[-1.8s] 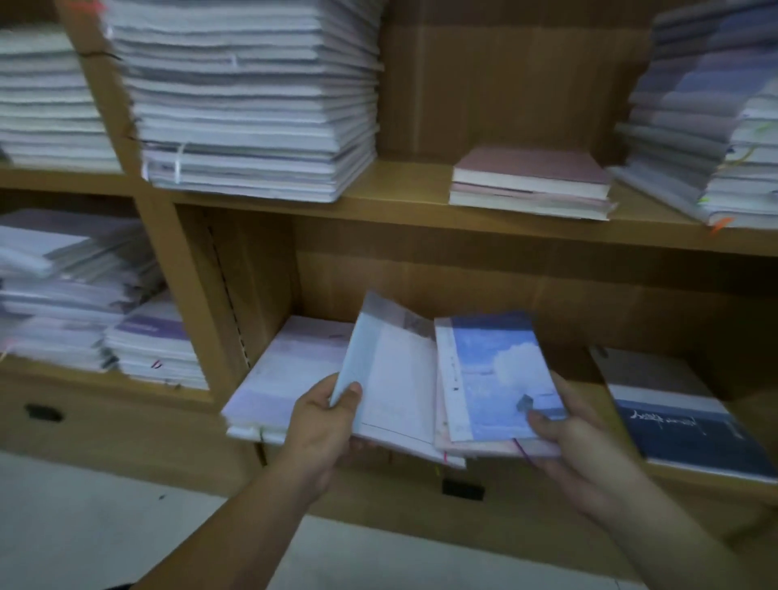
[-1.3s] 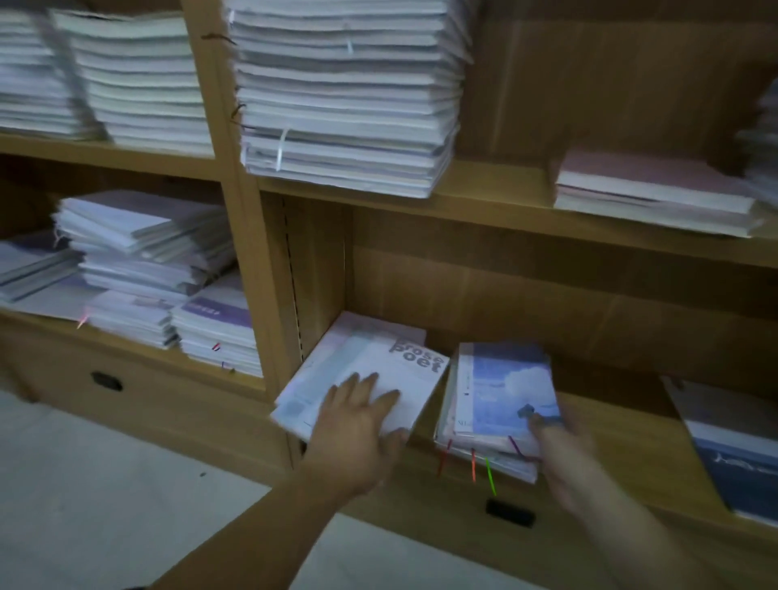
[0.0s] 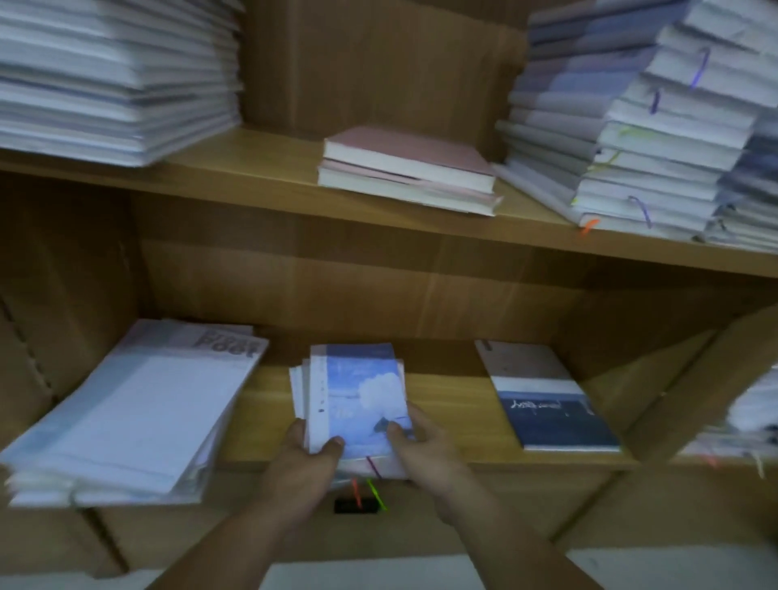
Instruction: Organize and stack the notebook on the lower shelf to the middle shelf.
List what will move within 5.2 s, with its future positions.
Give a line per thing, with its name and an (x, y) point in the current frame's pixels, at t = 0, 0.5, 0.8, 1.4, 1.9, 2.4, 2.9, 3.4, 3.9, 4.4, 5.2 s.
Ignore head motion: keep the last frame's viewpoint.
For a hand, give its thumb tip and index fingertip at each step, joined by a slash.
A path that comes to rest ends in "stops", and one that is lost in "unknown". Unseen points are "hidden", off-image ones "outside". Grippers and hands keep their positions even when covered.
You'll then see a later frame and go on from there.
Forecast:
stack of small notebooks with blue sky cover: (354, 401) (364, 428) (368, 404) (370, 404) (370, 404) (370, 404) (370, 404) (370, 404) (370, 404) (375, 403) (426, 420)
navy and white notebook: (541, 393) (541, 393) (541, 393) (559, 411) (563, 414) (624, 446) (135, 522) outside (1, 223) stops
left hand: (339, 435)/(325, 429) (358, 449)/(343, 438) (348, 420)/(320, 424) (506, 492)/(515, 490) (524, 455)/(515, 443) (515, 449)/(522, 428) (174, 423)/(180, 436) (12, 474)/(8, 442) (182, 409)/(184, 399) (332, 417)/(329, 408) (408, 445)/(378, 365)
right hand: (390, 420)/(383, 412) (395, 431)/(386, 432) (428, 414)/(428, 438) (509, 462)/(514, 467) (608, 464)/(614, 453) (623, 466)/(609, 450) (332, 399)/(348, 361) (187, 414)/(197, 404) (284, 382)/(276, 388) (405, 414)/(402, 415) (456, 437)/(440, 389)

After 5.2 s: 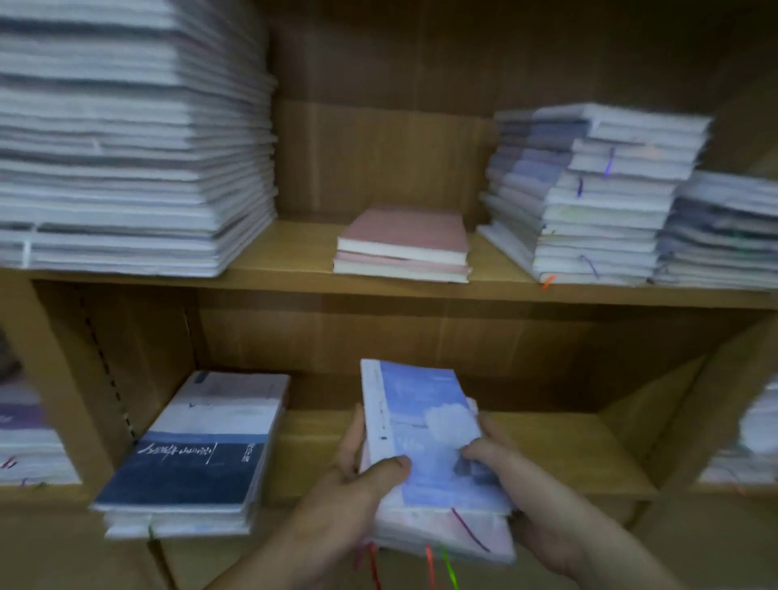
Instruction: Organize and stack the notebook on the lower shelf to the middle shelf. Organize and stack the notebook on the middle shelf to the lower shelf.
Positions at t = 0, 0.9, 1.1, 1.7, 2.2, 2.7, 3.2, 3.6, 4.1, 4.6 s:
stack of small notebooks with blue sky cover: (428, 448) (564, 280) (494, 245) (418, 202) (431, 206) (441, 187) (439, 181) (429, 210) stops
stack of pink and white Free Verse notebooks: (128, 30) (128, 30) (128, 30) (128, 30) (128, 30) (128, 30) (128, 30) (128, 30) (119, 19) (169, 38)
left hand: (413, 468)/(389, 404) (481, 283)/(478, 220) (442, 248)/(428, 243) (381, 175)/(379, 170) (421, 262)/(388, 165) (410, 195)/(399, 161) (331, 217)/(336, 200) outside outside outside
right hand: (456, 462)/(442, 422) (677, 225)/(692, 158) (569, 182)/(579, 150) (446, 189)/(454, 178) (434, 247)/(471, 177) (434, 202)/(435, 203) (382, 168)/(389, 159) outside outside outside

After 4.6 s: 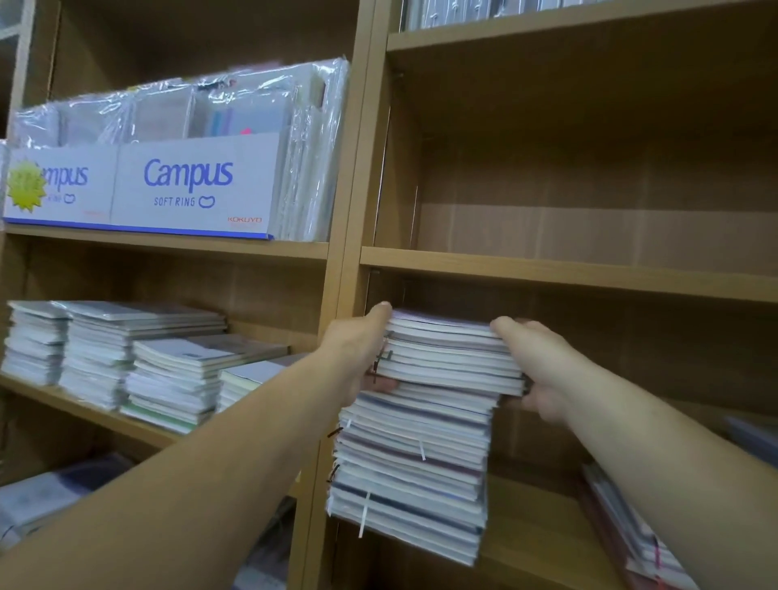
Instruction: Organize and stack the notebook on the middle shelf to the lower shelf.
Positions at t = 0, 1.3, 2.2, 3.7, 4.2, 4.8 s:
stack of pink and white Free Verse notebooks: (450, 353) (493, 350) outside outside outside outside
left hand: (393, 304)/(395, 336) (419, 341)/(411, 352) outside outside outside outside
right hand: (488, 324)/(502, 325) (581, 336)/(585, 308) outside outside outside outside

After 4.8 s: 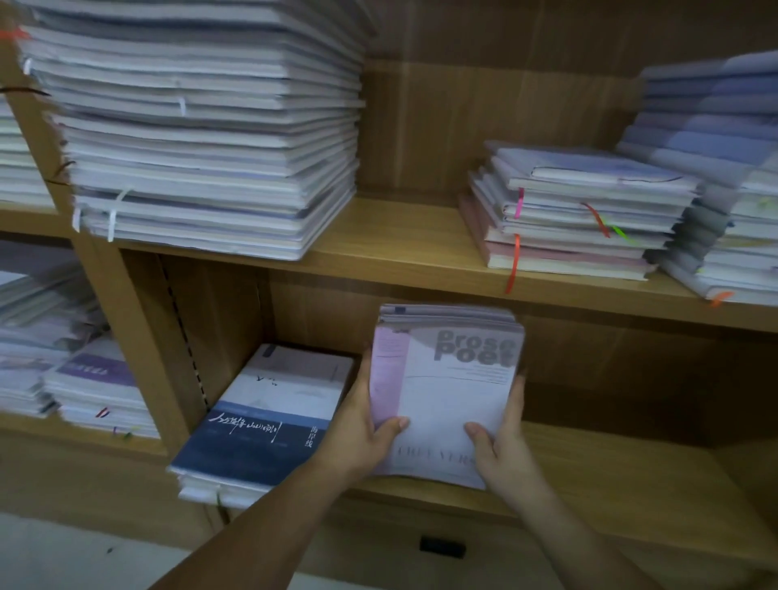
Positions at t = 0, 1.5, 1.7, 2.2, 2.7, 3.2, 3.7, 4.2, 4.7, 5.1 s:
navy and white notebook: (267, 416) (267, 416) (267, 416) (267, 416) (267, 416) (267, 409) (269, 400) (272, 397) (274, 392) (259, 441)
short stack of white notebooks: (221, 493) (221, 493) (221, 493) (221, 493) (221, 493) (252, 488) (251, 476) (260, 474) (264, 472) (242, 536)
stack of pink and white Free Verse notebooks: (442, 395) (409, 430) (400, 432) (406, 421) (397, 424) stops
left hand: (407, 417)/(382, 357) (361, 425)/(362, 406) (339, 488)/(347, 442) (361, 480)/(360, 433) (242, 458)/(235, 474) (229, 473)/(219, 511) (206, 457)/(187, 454) (205, 453)/(187, 466) (218, 416)/(218, 441) (201, 498)/(206, 516)
right hand: (466, 420)/(520, 370) (440, 411)/(466, 386) (396, 502)/(426, 422) (406, 504)/(429, 427) (307, 503)/(324, 429) (264, 495)/(267, 419) (254, 452)/(283, 399) (249, 415)/(284, 389) (261, 437)/(288, 401) (290, 473)/(309, 468)

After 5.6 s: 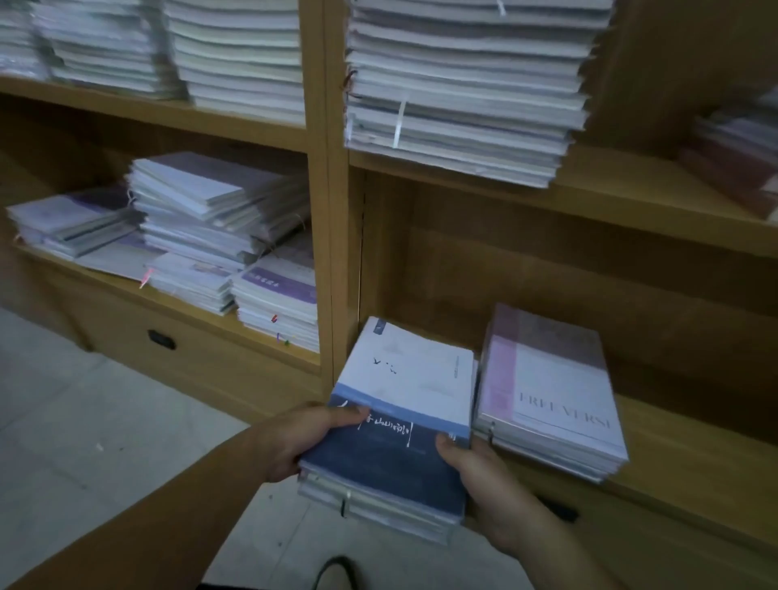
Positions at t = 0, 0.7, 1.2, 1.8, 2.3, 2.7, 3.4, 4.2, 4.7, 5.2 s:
navy and white notebook: (399, 416) (724, 480) outside outside outside outside (729, 544) (412, 370) (401, 383) (400, 384)
short stack of white notebooks: (377, 506) outside outside outside outside outside (696, 401) (408, 449) (377, 470) (363, 473)
left hand: (371, 415)/(363, 425) (683, 520)/(635, 435) outside/(742, 388) (732, 446)/(705, 348) (737, 426)/(710, 343) (728, 434)/(729, 346) (673, 522)/(641, 387) (381, 362)/(364, 351) (374, 369)/(349, 362) (361, 396)/(341, 421)
right hand: (429, 431)/(432, 431) outside outside outside outside outside outside (459, 369)/(474, 335) (401, 437)/(431, 376) (382, 474)/(391, 401)

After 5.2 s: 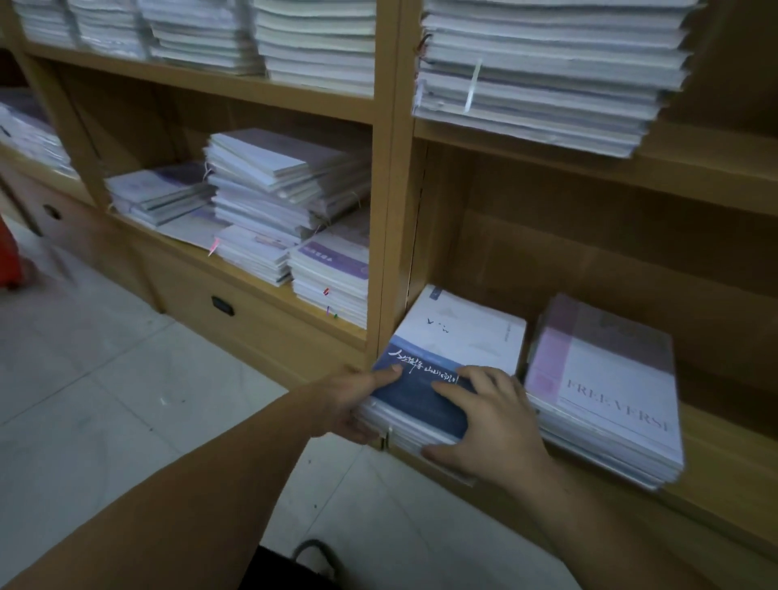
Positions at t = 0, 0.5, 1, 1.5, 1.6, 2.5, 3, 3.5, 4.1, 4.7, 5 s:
navy and white notebook: (445, 362) (447, 343) (465, 315) (469, 314) (468, 314) (477, 313) stops
short stack of white notebooks: (407, 435) (409, 401) (420, 352) (439, 358) (438, 355) (466, 360) stops
stack of pink and white Free Verse notebooks: (604, 387) (604, 387) (604, 387) (604, 387) (604, 387) (604, 378) (592, 367) (599, 367) (596, 367) (590, 368) (607, 366)
left hand: (405, 369)/(384, 393) (397, 357)/(386, 376) (402, 345)/(409, 362) (407, 378)/(413, 368) (408, 377)/(414, 364) (541, 440)/(541, 448) (528, 431)/(538, 430) (535, 389)/(541, 363) (515, 386)/(513, 396) (508, 413)/(513, 418) (533, 403)/(539, 386)
right hand: (422, 445)/(435, 378) (424, 414)/(440, 345) (450, 358)/(466, 319) (471, 359)/(484, 340) (467, 357)/(480, 339) (601, 468)/(650, 404) (589, 434)/(631, 389) (613, 424)/(639, 387) (611, 428)/(637, 392) (604, 428)/(631, 390) (614, 428)/(622, 405)

